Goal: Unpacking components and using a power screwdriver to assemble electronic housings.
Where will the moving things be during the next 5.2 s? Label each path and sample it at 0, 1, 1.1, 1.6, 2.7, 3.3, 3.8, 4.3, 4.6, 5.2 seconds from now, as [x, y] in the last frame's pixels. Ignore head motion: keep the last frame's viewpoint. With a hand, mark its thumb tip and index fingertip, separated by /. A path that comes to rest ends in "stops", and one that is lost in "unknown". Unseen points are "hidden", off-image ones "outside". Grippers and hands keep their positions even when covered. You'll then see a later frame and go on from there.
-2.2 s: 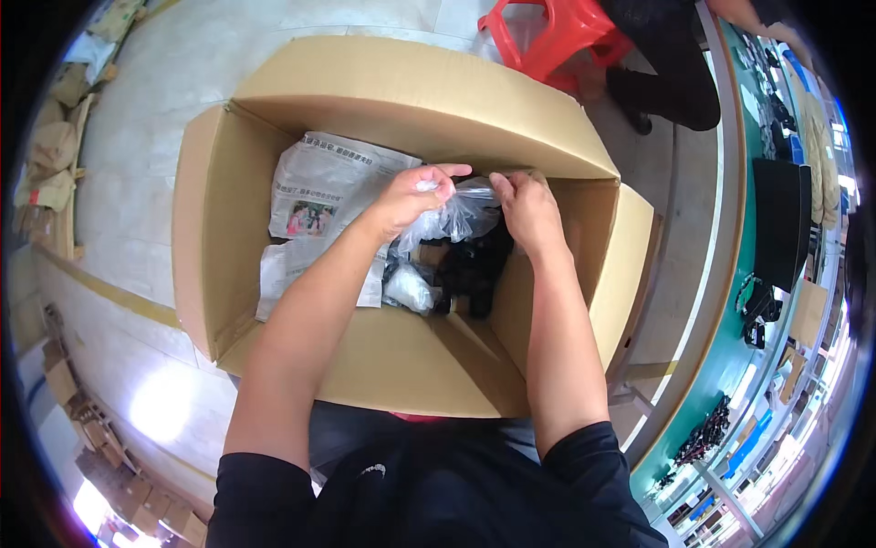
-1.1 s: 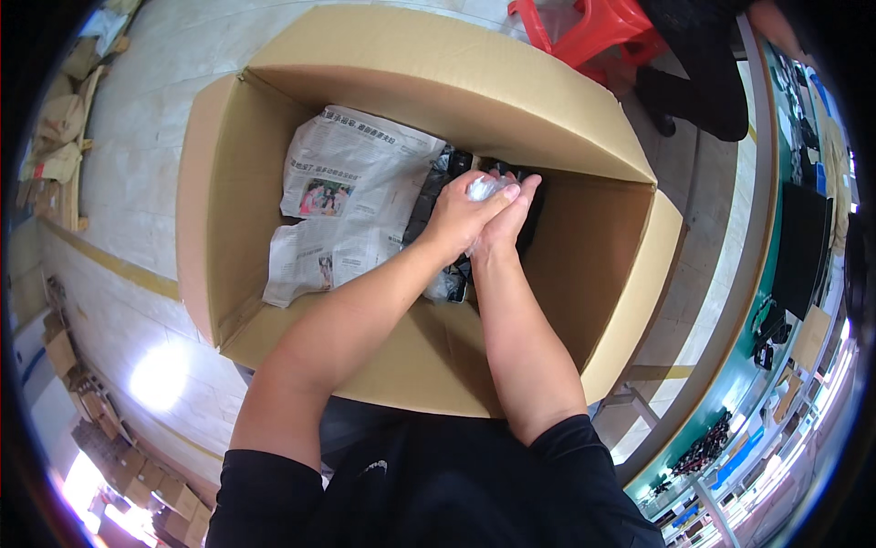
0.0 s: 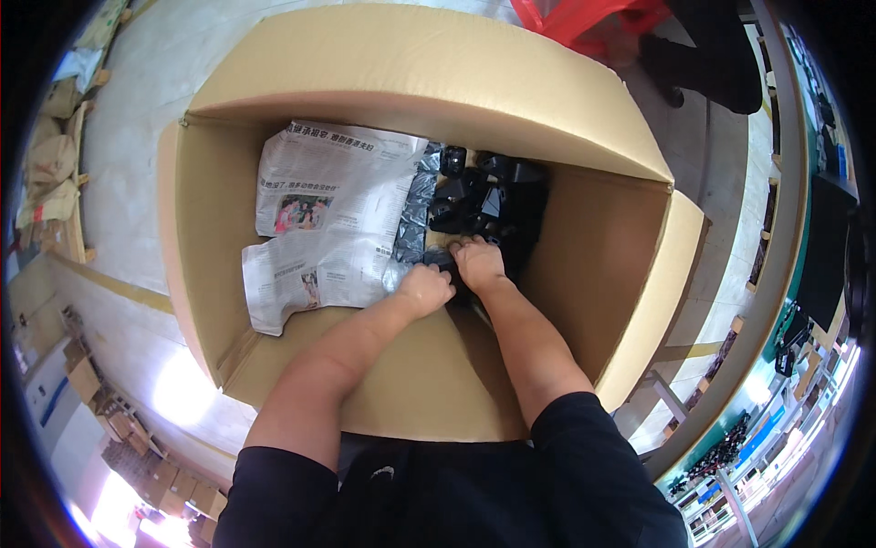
wad of clear plastic bags: hidden [472, 283] [469, 268] [448, 242] [429, 195] [428, 190] [428, 185] [400, 198] hidden hidden
left hand: [440, 291]/[440, 291] [477, 280]/[476, 275] [477, 259]/[475, 262] [466, 226]/[464, 224] [416, 199]/[422, 193] [433, 186]/[434, 184] [438, 189]/[435, 179] [409, 210]/[403, 203] [415, 251]/[416, 249] [428, 252]/[422, 249]
right hand: [461, 257]/[457, 249] [520, 264]/[524, 253] [532, 283]/[535, 271] [509, 270]/[515, 254] [452, 150]/[456, 159] [454, 158]/[466, 163] [481, 178]/[483, 183] [456, 207]/[458, 209] [434, 208]/[435, 207] [437, 208]/[437, 204]

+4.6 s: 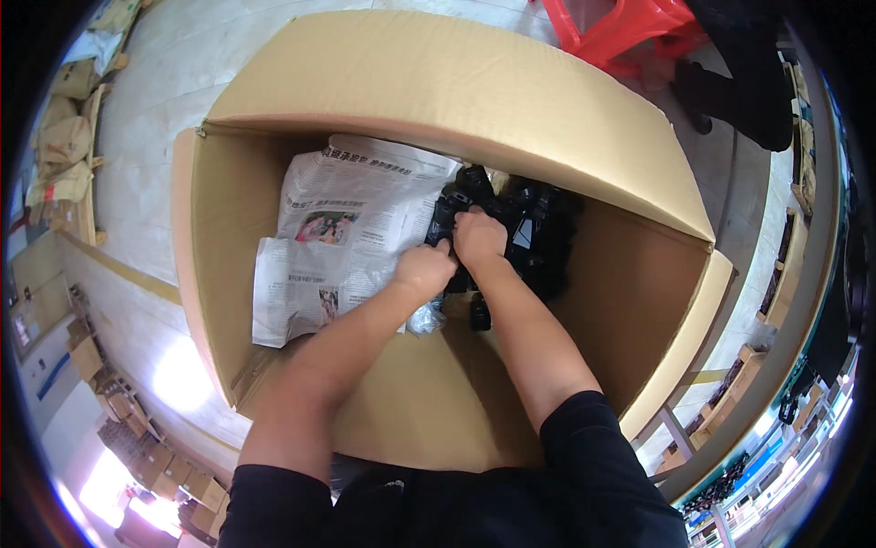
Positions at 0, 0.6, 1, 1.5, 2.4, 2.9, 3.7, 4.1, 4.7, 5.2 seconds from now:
wad of clear plastic bags: hidden hidden hidden hidden hidden hidden [448, 279] [446, 303] [444, 335] [502, 368]
clear plastic bag: hidden hidden hidden hidden hidden hidden hidden hidden [523, 270] [573, 329]
left hand: [436, 271]/[437, 269] [450, 272]/[444, 268] [448, 272]/[444, 270] [444, 252]/[442, 242] [427, 308]/[422, 309] [433, 312]/[431, 310] [462, 263]/[462, 263] [480, 301]/[465, 285] [408, 290]/[457, 282] [452, 365]/[459, 341]
right hand: [460, 229]/[460, 227] [463, 228]/[462, 224] [468, 227]/[469, 226] [513, 236]/[525, 242] [438, 281]/[443, 276] [455, 268]/[456, 268] [528, 260]/[553, 289] [544, 289]/[555, 283] [589, 318]/[569, 301] [477, 418]/[492, 349]

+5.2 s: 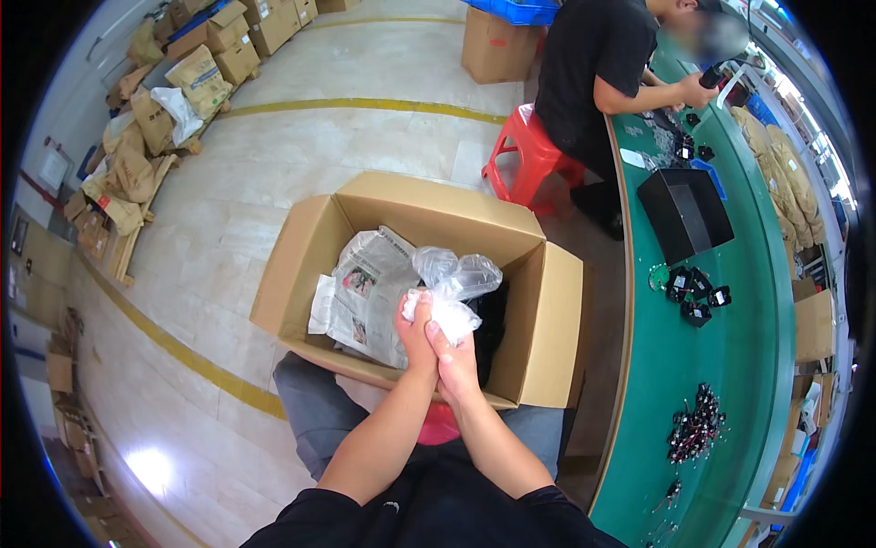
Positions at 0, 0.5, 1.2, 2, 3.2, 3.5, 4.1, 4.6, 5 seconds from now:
wad of clear plastic bags: [445, 304] [453, 309] [456, 341] [442, 315] [440, 321] [436, 317] [422, 305] [442, 326] [471, 289]
clear plastic bag: [472, 275] [474, 278] [440, 282] [444, 279] [396, 268] [430, 279] [415, 253] [422, 268] [418, 292]
left hand: [420, 298]/[424, 294] [425, 311]/[437, 300] [408, 306]/[419, 303] [412, 291]/[414, 292] [368, 279]/[374, 282] [416, 280]/[413, 282] [392, 290]/[401, 290] [384, 295]/[393, 285] [393, 294]/[410, 284]
right hand: [432, 322]/[441, 304] [429, 332]/[440, 310] [436, 331]/[436, 321] [424, 307]/[414, 305] [446, 327]/[446, 318] [417, 329]/[426, 310] [421, 312]/[415, 312] [417, 313]/[432, 305] [447, 289]/[448, 264]

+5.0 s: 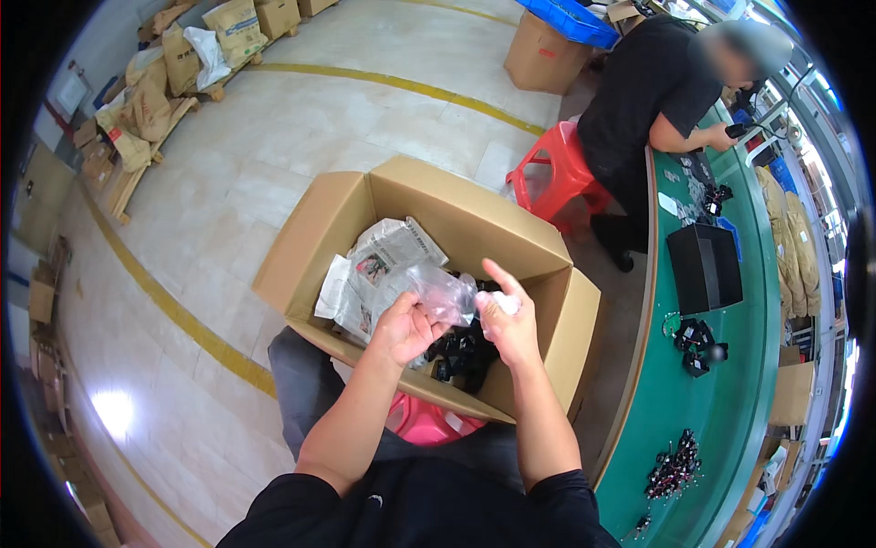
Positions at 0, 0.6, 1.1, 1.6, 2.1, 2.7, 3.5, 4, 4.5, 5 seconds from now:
wad of clear plastic bags: [501, 303] [489, 318] [495, 331] [495, 341] [487, 334] [485, 351] [480, 382] [470, 373] [467, 361] [458, 362]
clear plastic bag: [442, 293] [465, 301] [462, 316] [427, 308] [440, 316] [447, 324] [457, 366] [449, 342] [450, 339] hidden
left hand: [417, 290]/[435, 283] [464, 342]/[455, 294] [435, 326]/[447, 302] [443, 346]/[456, 344] [428, 347]/[450, 342] [424, 329]/[439, 308] [446, 370]/[455, 352] [449, 374]/[466, 352] [458, 377]/[474, 359] [455, 368]/[457, 368]
right hand: [478, 298]/[482, 272] [476, 316]/[485, 315] [477, 329]/[485, 331] [471, 333]/[486, 338] [460, 331]/[464, 336] [464, 341]/[472, 350] [499, 356]/[479, 369] [467, 378]/[479, 360] [462, 369]/[470, 342] [472, 369]/[477, 355]

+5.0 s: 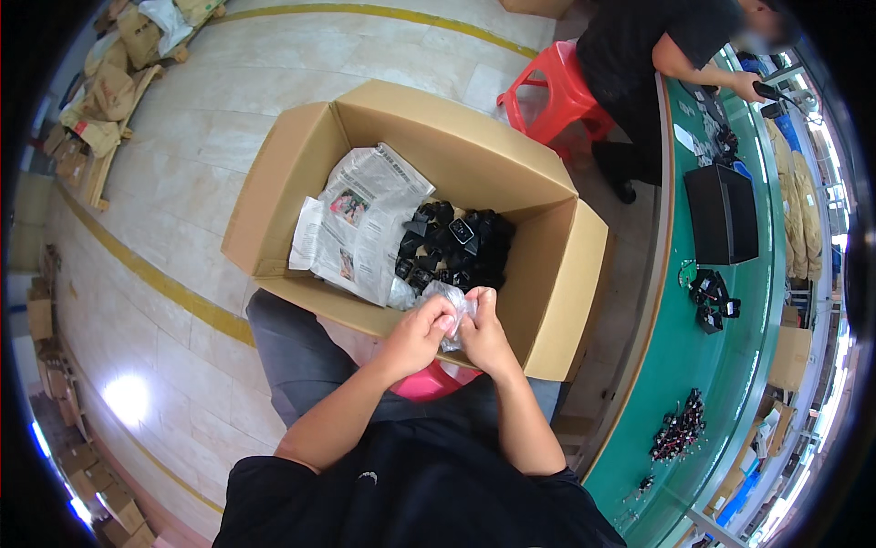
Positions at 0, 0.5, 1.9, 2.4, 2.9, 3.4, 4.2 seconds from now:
wad of clear plastic bags: [450, 307] [455, 294] [455, 300] [462, 290] [456, 281] [448, 290] [446, 301]
left hand: [447, 315]/[449, 315] [465, 328]/[457, 320] [451, 314]/[441, 313] [451, 307]/[448, 310] [454, 315]/[450, 306] [445, 310]/[434, 305] [444, 317]/[430, 303]
right hand: [466, 314]/[470, 298] [468, 312]/[472, 297] [454, 316]/[461, 293] [456, 302]/[473, 290] [458, 300]/[468, 284] [454, 305]/[453, 283] [446, 316]/[453, 278]

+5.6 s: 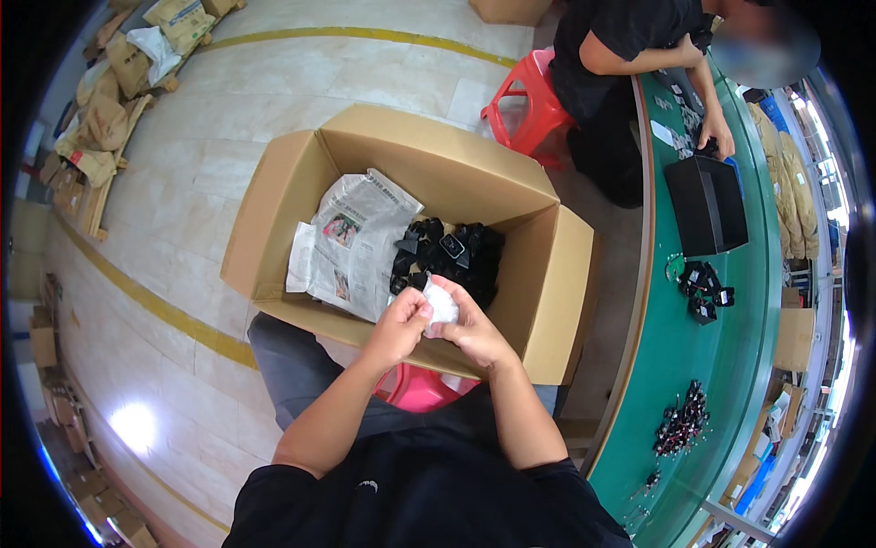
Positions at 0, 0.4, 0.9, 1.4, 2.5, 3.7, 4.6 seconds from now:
wad of clear plastic bags: [439, 304] [411, 297] [411, 292] [412, 289] hidden hidden hidden
bunch of black plastic housings: [443, 255] [443, 255] [443, 255] [459, 239] [455, 257] stops
left hand: [432, 309]/[430, 314] [431, 317]/[428, 313] [356, 247]/[355, 248] [455, 246]/[444, 227] [448, 302]/[432, 275] [443, 301]/[416, 278] [444, 302]/[429, 285]
right hand: [435, 319]/[432, 284] [421, 321]/[416, 293] [465, 297]/[466, 303] [482, 305]/[464, 336] [468, 301]/[440, 311] [450, 311]/[438, 320] [455, 302]/[432, 314]

